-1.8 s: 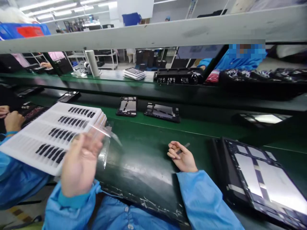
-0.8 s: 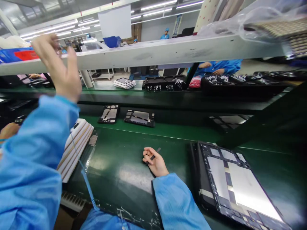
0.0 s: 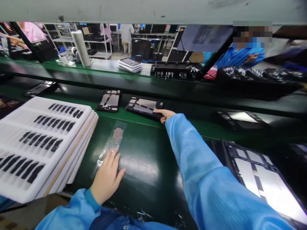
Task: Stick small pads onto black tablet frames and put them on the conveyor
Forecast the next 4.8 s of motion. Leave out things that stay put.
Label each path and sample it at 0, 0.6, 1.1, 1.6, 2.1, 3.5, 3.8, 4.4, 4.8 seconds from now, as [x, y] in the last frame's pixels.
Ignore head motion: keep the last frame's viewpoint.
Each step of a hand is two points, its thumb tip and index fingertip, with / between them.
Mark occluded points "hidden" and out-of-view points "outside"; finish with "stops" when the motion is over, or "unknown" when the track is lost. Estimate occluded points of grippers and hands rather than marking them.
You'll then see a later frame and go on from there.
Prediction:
black tablet frame: [145, 107] [149, 149] [154, 199] stops
clear sheet of small pads: [113, 142] [115, 141] [129, 153] [132, 157] [133, 160] [133, 158] [133, 158] [134, 158] [135, 157]
black tweezers: hidden hidden [195, 175] [160, 149] [155, 143] [155, 148] [155, 148] [161, 166] [157, 180]

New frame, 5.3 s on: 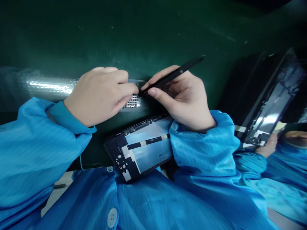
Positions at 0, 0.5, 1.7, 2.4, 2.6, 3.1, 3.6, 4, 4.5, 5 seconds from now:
black tablet frame: [145, 146] [145, 146] [145, 146] [145, 146] [145, 146] [145, 146] [145, 146] [155, 141] [147, 138] [163, 147]
clear sheet of small pads: [113, 93] [115, 93] [115, 93] [115, 92] [115, 92] [112, 94] [113, 93] [105, 93] stops
black tweezers: [172, 75] [230, 101] [173, 79] [219, 117] [213, 119] [169, 67] [171, 66] [227, 164] [222, 162] [186, 182]
left hand: [129, 95]/[130, 95] [131, 94]/[130, 93] [133, 92]/[131, 92] [133, 92]/[131, 91] [133, 92]/[130, 90] [127, 92]/[130, 88] [129, 91]/[131, 88] [143, 152]/[134, 125] [139, 152]/[124, 132] [165, 165]/[164, 131]
right hand: [143, 92]/[147, 87] [188, 99]/[192, 99] [145, 95]/[146, 90] [185, 113]/[188, 113] [181, 116]/[184, 114] [136, 85]/[143, 75] [146, 83]/[149, 78] [203, 157]/[206, 156] [192, 154]/[203, 154] [178, 176]/[180, 162]

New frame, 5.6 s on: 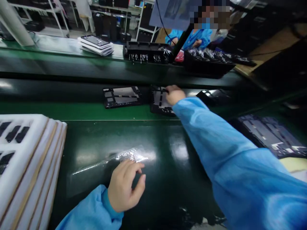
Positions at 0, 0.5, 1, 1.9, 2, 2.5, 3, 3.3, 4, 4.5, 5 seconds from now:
black tablet frame: [162, 101] [154, 104] [154, 104] [154, 104] [154, 104] [154, 104] [154, 104] hidden hidden hidden hidden
black tablet frame: [123, 96] [120, 115] [168, 203] [155, 196] stops
black tweezers: hidden hidden [197, 165] [143, 144] [156, 153] [158, 191] [144, 150] [144, 150] [163, 186] [145, 151] [169, 156]
left hand: [139, 170]/[141, 162] [117, 140]/[121, 136] [147, 190]/[146, 179] [128, 159]/[131, 156] stops
right hand: [160, 93]/[163, 90] [123, 128]/[135, 135] [182, 172]/[178, 164] [138, 153]/[139, 150] [145, 161]/[145, 158] [147, 194]/[144, 187] [135, 159]/[136, 154] [135, 159]/[136, 155] [149, 187]/[147, 182] [136, 160]/[136, 156] [157, 159]/[157, 157]

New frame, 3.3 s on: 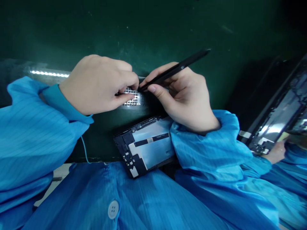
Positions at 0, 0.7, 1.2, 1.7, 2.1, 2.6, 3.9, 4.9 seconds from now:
black tablet frame: [150, 144] [150, 144] [150, 144] [150, 144] [150, 144] [150, 144] [150, 144] [180, 142]
clear sheet of small pads: [116, 91] [116, 88] [116, 90] [113, 88] [112, 88] [112, 90] [109, 87] [87, 80]
black tweezers: [175, 70] [182, 138] [177, 71] [240, 93] [221, 118] [174, 78] [192, 84] [238, 159]
left hand: [131, 91]/[128, 89] [131, 91]/[128, 89] [131, 92]/[129, 89] [131, 90]/[128, 88] [136, 89]/[127, 88] [132, 91]/[129, 89] [130, 93]/[128, 88] [159, 153]/[140, 123]
right hand: [145, 86]/[147, 81] [151, 132]/[155, 127] [147, 89]/[147, 83] [192, 96]/[193, 92] [184, 115]/[188, 110] [142, 94]/[144, 87] [161, 102]/[155, 97] [213, 151]/[213, 148]

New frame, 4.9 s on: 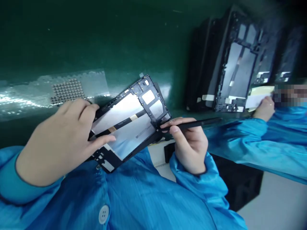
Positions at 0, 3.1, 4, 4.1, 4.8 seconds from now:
black tablet frame: hidden [150, 84] [102, 141] stops
clear sheet of small pads: [60, 93] [60, 93] [86, 113] [88, 113] [91, 108]
black tweezers: [192, 124] [288, 142] [92, 70] [96, 77] [84, 66]
left hand: [115, 140]/[98, 117] [136, 77]/[131, 78] [75, 107]/[77, 107] [76, 106]/[79, 106] [75, 101]/[73, 104]
right hand: [171, 124]/[171, 122] outside/[218, 138] [75, 86]/[83, 75] [75, 89]/[82, 81] [67, 87]/[78, 81]

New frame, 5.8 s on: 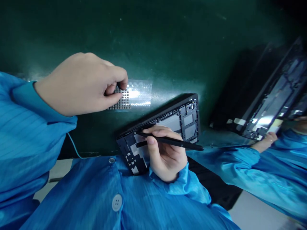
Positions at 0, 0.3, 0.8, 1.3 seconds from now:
black tweezers: [172, 141] [186, 111] [159, 67] [184, 138]
left hand: [121, 91]/[116, 89] [117, 91]/[116, 89] [116, 93]/[117, 90] [131, 92]/[117, 90]
right hand: [147, 137]/[151, 135] [144, 118]/[146, 110] [129, 87]/[135, 80] [159, 133]/[164, 130]

